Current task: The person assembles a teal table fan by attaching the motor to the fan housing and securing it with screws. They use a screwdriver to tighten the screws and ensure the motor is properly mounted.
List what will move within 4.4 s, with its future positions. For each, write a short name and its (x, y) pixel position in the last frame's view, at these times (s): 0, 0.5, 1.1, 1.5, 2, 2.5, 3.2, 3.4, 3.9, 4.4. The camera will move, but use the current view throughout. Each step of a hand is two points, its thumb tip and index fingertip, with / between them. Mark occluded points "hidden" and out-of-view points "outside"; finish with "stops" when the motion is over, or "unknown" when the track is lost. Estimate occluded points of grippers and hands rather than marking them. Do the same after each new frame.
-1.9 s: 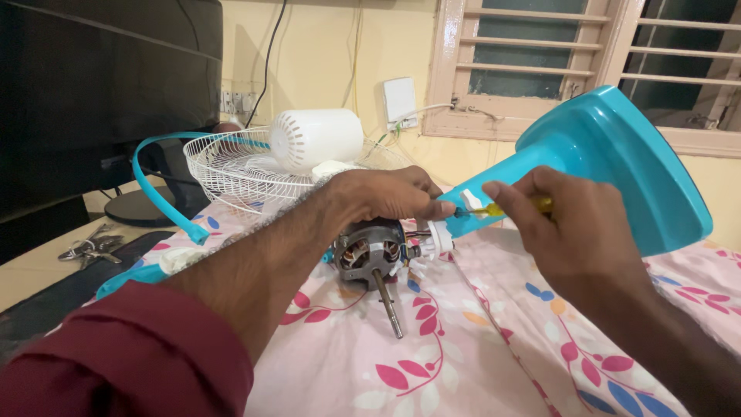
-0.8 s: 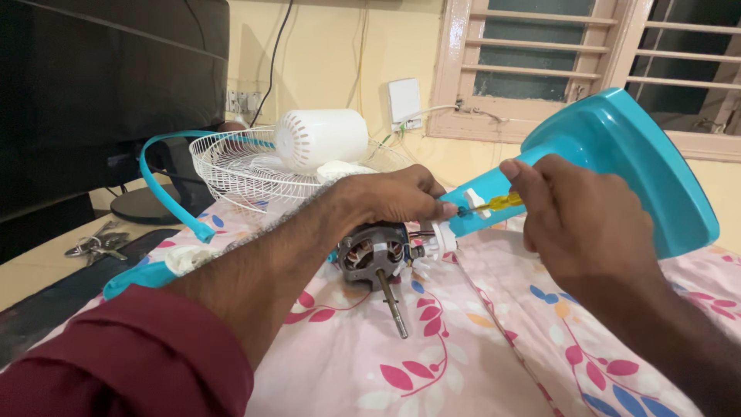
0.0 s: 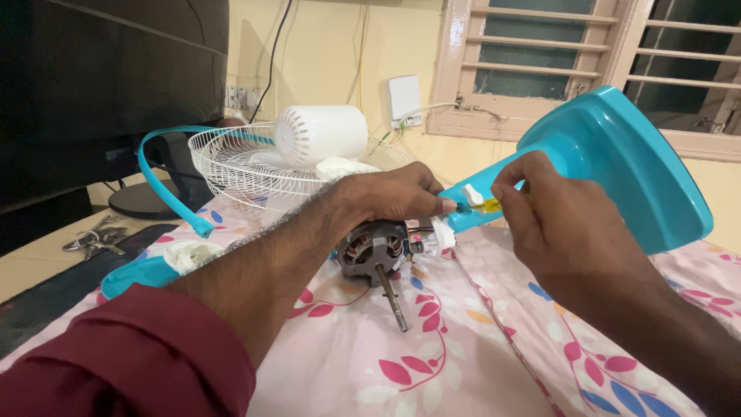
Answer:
yellow-handled screwdriver: (496, 205) (505, 206) (498, 197) (499, 193) (500, 202) (491, 207) (497, 209) (506, 207) (485, 216) (503, 218)
teal fan stand with base: (585, 169) (579, 169) (585, 157) (581, 133) (569, 160) (566, 167) (576, 168) (577, 169) (569, 167) (571, 170)
left hand: (452, 211)/(429, 221) (448, 211)/(426, 222) (453, 216)/(433, 221) (452, 213)/(432, 220) (446, 206)/(427, 201) (440, 222)/(426, 219) (453, 228)/(436, 216) (456, 233)/(431, 199) (452, 238)/(431, 210) (457, 237)/(428, 208)
right hand: (503, 190)/(518, 186) (503, 220)/(537, 203) (505, 176)/(538, 179) (505, 185)/(546, 198) (517, 188)/(523, 199) (506, 205)/(532, 223) (501, 198)/(537, 229) (496, 208)/(535, 212) (495, 211)/(519, 243) (495, 232)/(520, 227)

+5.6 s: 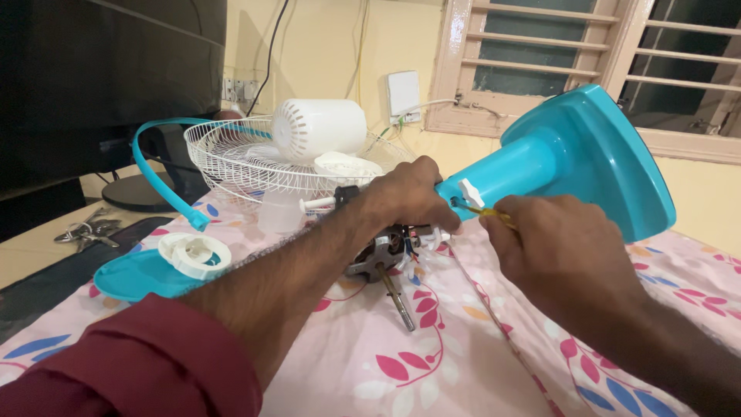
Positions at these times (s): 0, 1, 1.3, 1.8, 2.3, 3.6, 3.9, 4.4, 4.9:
yellow-handled screwdriver: (493, 214) (495, 215) (467, 207) (470, 208) (468, 211) hidden hidden hidden (500, 177)
teal fan stand with base: (567, 163) (565, 164) (564, 164) (556, 160) (563, 160) (563, 161) (565, 162) (560, 163) (547, 151)
white wing knob: (471, 193) (471, 193) (471, 193) (471, 193) (471, 193) (471, 193) (471, 193) (471, 193) (451, 182)
left hand: (453, 234)/(433, 205) (454, 235)/(434, 212) (452, 235)/(432, 212) (450, 234)/(429, 197) (449, 232)/(434, 212) (451, 233)/(431, 198) (450, 235)/(433, 198) (451, 232)/(429, 209) (442, 223)/(419, 202)
right hand: (482, 219)/(502, 231) (479, 223)/(502, 228) (473, 208)/(498, 227) (480, 203)/(479, 224) (490, 210)/(500, 208) (468, 204)/(484, 224) (472, 202)/(480, 227) (473, 216)/(466, 224) (466, 187)/(473, 177)

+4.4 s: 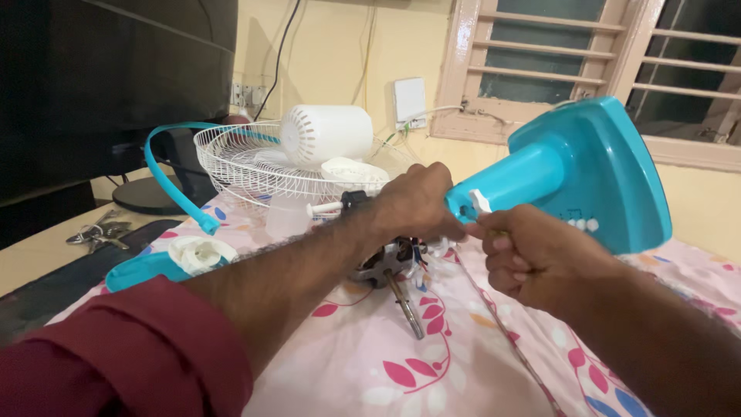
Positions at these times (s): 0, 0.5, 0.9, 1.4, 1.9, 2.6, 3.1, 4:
yellow-handled screwdriver: hidden (510, 184) (487, 192) (485, 196) (582, 154) (660, 127) hidden hidden
metal fan motor with shaft: (388, 258) (380, 251) (380, 251) (379, 253) (382, 254) (371, 250) (370, 235) (368, 237)
teal fan stand with base: (571, 170) (557, 160) (561, 163) (560, 166) (546, 174) (543, 180) (614, 201) (596, 197)
white wing knob: (480, 203) (462, 190) stops
left hand: (460, 239)/(438, 215) (451, 230)/(428, 208) (455, 230)/(433, 201) (454, 233)/(432, 204) (463, 235)/(433, 209) (421, 242)/(363, 199) (376, 272)/(350, 202) (384, 261)/(371, 210)
right hand: (482, 223)/(475, 231) (475, 194)/(483, 184) (469, 203)/(456, 184) (482, 208)/(456, 187) (539, 167)/(560, 185) (591, 191)/(639, 156) (637, 197)/(663, 175) (645, 189)/(666, 179)

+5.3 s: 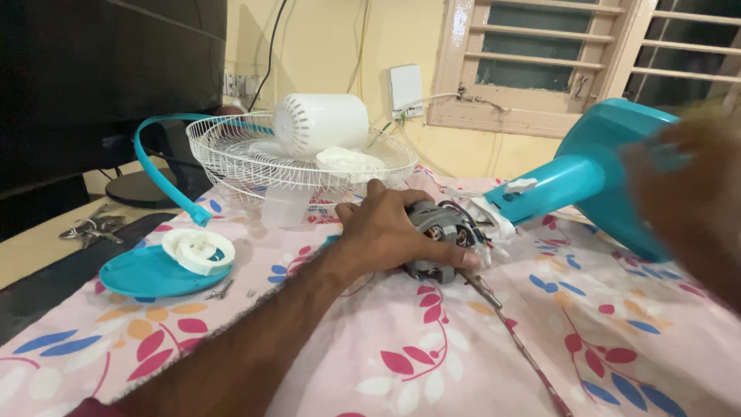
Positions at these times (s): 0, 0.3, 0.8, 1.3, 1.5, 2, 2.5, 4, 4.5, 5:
yellow-handled screwdriver: hidden (542, 134) (553, 138) (550, 135) (560, 135) hidden hidden (547, 135) (551, 149) (532, 160)
metal fan motor with shaft: (438, 239) (437, 235) (436, 237) (435, 236) (435, 237) (433, 238) (419, 216) (425, 230) stops
teal fan stand with base: (602, 174) (602, 174) (602, 174) (602, 174) (602, 174) (600, 184) (634, 181) (604, 162) stops
white wing knob: (520, 185) (520, 185) (520, 185) (518, 184) (517, 183) (507, 181) (507, 181) (505, 184) (502, 182) (508, 184)
left hand: (468, 270)/(428, 216) (464, 263)/(426, 214) (453, 268)/(424, 217) (459, 267)/(419, 204) (462, 264)/(425, 212) (453, 256)/(429, 235) (437, 234)/(411, 186) (440, 249)/(415, 198) (439, 249)/(415, 200) (440, 250)/(405, 189)
right hand: (551, 180)/(585, 194) (498, 181)/(539, 180) (541, 186)/(546, 173) (503, 179)/(547, 192) (518, 185)/(549, 176) (660, 196)/(663, 175) (674, 207)/(671, 214) (501, 174)/(525, 150) (504, 178)/(545, 179) (501, 193)/(488, 173)

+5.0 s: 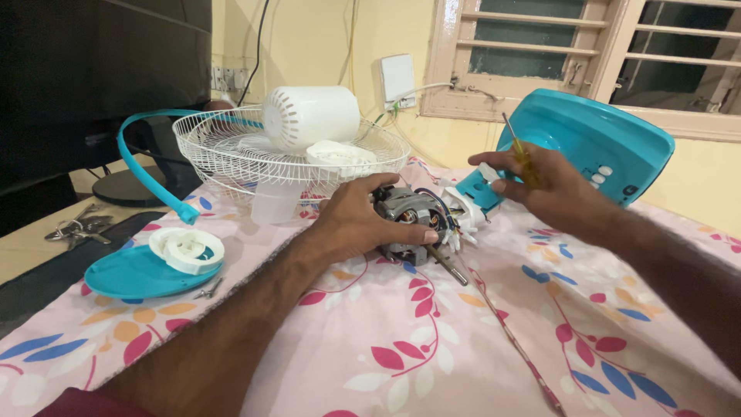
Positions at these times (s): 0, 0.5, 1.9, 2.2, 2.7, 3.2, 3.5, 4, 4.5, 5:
yellow-handled screwdriver: (519, 151) (537, 150) (503, 156) (502, 155) (504, 163) (509, 141) (549, 143) (549, 203) (617, 174) (553, 141)
teal fan stand with base: (579, 151) (597, 153) (571, 159) (572, 144) (580, 153) (580, 153) (596, 154) (588, 157) (607, 159) (619, 158)
white wing knob: (490, 175) (483, 188) (475, 174) (477, 179) (477, 179) (479, 174) (494, 184) (507, 184) stops
left hand: (428, 245)/(393, 183) (414, 251)/(391, 167) (404, 248)/(392, 187) (400, 256)/(391, 193) (399, 258)/(391, 192) (406, 257)/(392, 186) (407, 259)/(371, 170) (411, 268)/(397, 169) (425, 269)/(402, 185) (430, 269)/(400, 186)
right hand: (489, 185)/(476, 165) (481, 183)/(538, 184) (486, 183)/(471, 165) (482, 187)/(461, 164) (487, 191)/(475, 164) (473, 181)/(488, 171) (494, 186)/(533, 179) (539, 156)/(533, 168) (550, 164)/(590, 187) (501, 194)/(539, 177)

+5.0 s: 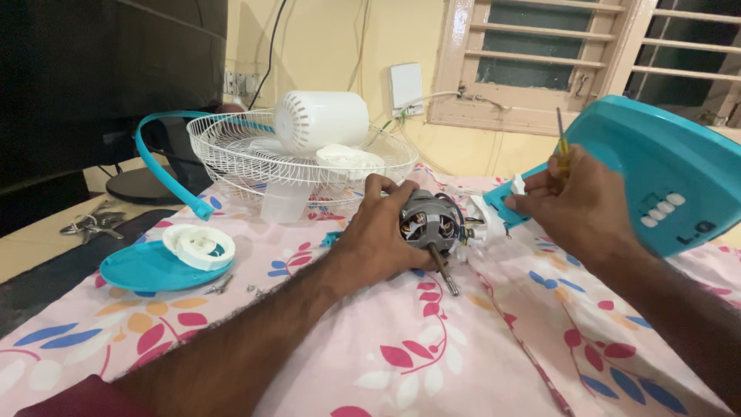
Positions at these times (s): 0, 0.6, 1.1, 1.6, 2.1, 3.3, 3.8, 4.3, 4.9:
yellow-handled screwdriver: (564, 146) (567, 149) (565, 140) (575, 144) (597, 200) (608, 189) (626, 191) (619, 164) (536, 139)
teal fan stand with base: (629, 168) (629, 168) (629, 168) (629, 168) (613, 162) (642, 197) (636, 194) (630, 172) (626, 184)
left hand: (439, 269)/(411, 187) (432, 267)/(417, 186) (431, 265)/(408, 185) (432, 265)/(411, 186) (433, 259)/(411, 180) (449, 251)/(412, 208) (447, 257)/(406, 203) (444, 260)/(408, 198) (452, 264)/(407, 197)
right hand: (511, 197)/(549, 181) (533, 201)/(561, 177) (539, 175)/(550, 170) (537, 182)/(538, 162) (555, 162)/(549, 179) (541, 195)/(564, 202) (559, 181)/(571, 195) (551, 182)/(569, 193) (498, 179)/(530, 165)

